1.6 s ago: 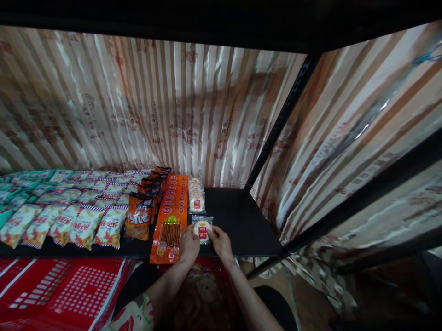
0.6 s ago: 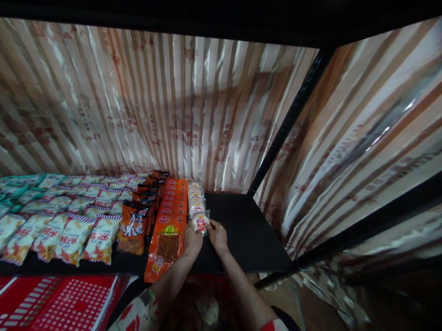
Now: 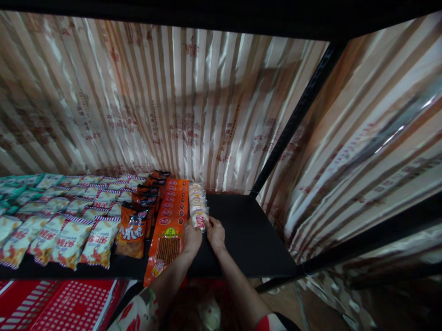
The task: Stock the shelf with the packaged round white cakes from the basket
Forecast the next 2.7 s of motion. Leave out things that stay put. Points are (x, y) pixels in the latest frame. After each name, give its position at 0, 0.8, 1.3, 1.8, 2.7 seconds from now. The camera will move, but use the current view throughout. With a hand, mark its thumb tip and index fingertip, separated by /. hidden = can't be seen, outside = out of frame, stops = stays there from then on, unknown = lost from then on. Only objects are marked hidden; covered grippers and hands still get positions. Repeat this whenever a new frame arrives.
left hand: (195, 227)/(195, 218) (196, 229)/(193, 217) (196, 237)/(199, 221) (199, 243)/(202, 231) outside/(200, 317)
right hand: (207, 220)/(206, 217) (206, 220)/(206, 216) (206, 220)/(207, 217) (210, 229)/(212, 222) (225, 319)/(224, 311)

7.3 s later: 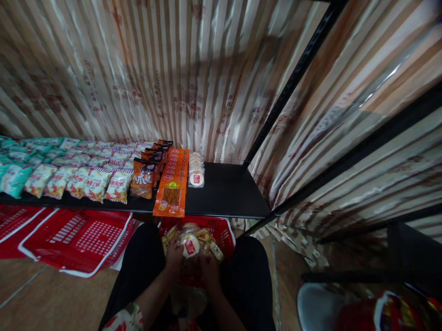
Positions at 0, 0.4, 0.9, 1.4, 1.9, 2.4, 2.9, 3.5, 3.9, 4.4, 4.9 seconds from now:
packaged round white cake: (190, 246) (195, 248) (201, 240) (203, 225) (203, 210) (202, 198) (200, 191) (200, 186) stops
left hand: (187, 244)/(182, 235) (191, 240)/(189, 236) (196, 231)/(195, 235) (194, 222)/(195, 221) (193, 210)/(196, 209) (192, 197)/(194, 195) (193, 194)/(195, 189) (194, 190)/(194, 184) (194, 189)/(194, 183) (194, 190)/(194, 183) (197, 192)/(197, 183)

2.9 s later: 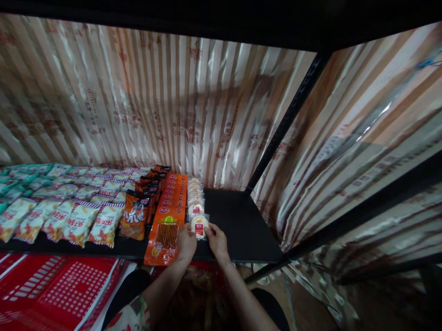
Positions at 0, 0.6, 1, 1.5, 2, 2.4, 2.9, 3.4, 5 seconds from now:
packaged round white cake: (199, 227) (198, 220) (198, 218) (197, 217) (198, 217) (197, 216) (195, 217) stops
left hand: (190, 233)/(193, 226) (192, 228)/(191, 218) (192, 226)/(191, 217) (192, 226)/(191, 217) (195, 229)/(195, 217) (192, 232)/(199, 217) (191, 233)/(198, 219) (189, 232)/(198, 216) (205, 232)/(204, 222)
right hand: (206, 227)/(204, 225) (205, 221)/(204, 217) (205, 218)/(204, 215) (205, 218)/(204, 215) (204, 218)/(205, 215) (211, 207)/(211, 203) (207, 199)/(204, 196) (205, 200)/(203, 197) unknown

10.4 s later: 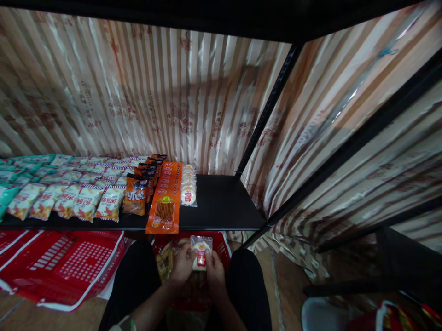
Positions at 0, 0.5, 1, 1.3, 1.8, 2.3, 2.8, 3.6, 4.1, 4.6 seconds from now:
packaged round white cake: (201, 254) (204, 247) (209, 230) (210, 219) (212, 205) (214, 195) (213, 186) (209, 174) (206, 169) (205, 168)
left hand: (198, 249)/(197, 251) (197, 242)/(199, 243) (202, 229)/(204, 231) (203, 219)/(205, 220) (205, 207)/(206, 207) (205, 204)/(205, 198) (208, 199)/(208, 193) (208, 185)/(207, 183) (207, 180)/(206, 179) (206, 176)/(205, 176)
right hand: (207, 251)/(203, 253) (210, 246)/(205, 249) (214, 233)/(212, 232) (216, 223)/(214, 222) (218, 210)/(216, 210) (219, 201)/(218, 202) (218, 191)/(217, 192) (214, 179)/(213, 180) (210, 174)/(210, 176) (208, 172)/(208, 174)

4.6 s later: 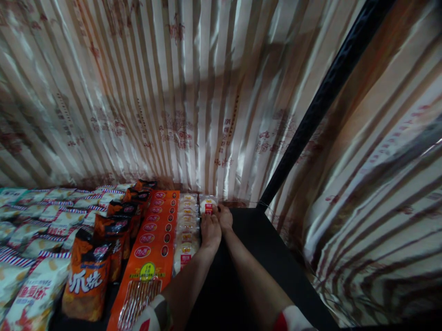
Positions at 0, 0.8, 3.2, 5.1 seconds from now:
left hand: (212, 216)/(210, 213) (210, 219)/(211, 211) (220, 306)/(223, 299) outside
right hand: (215, 206)/(214, 208) (212, 211)/(214, 202) (220, 297)/(209, 284) outside

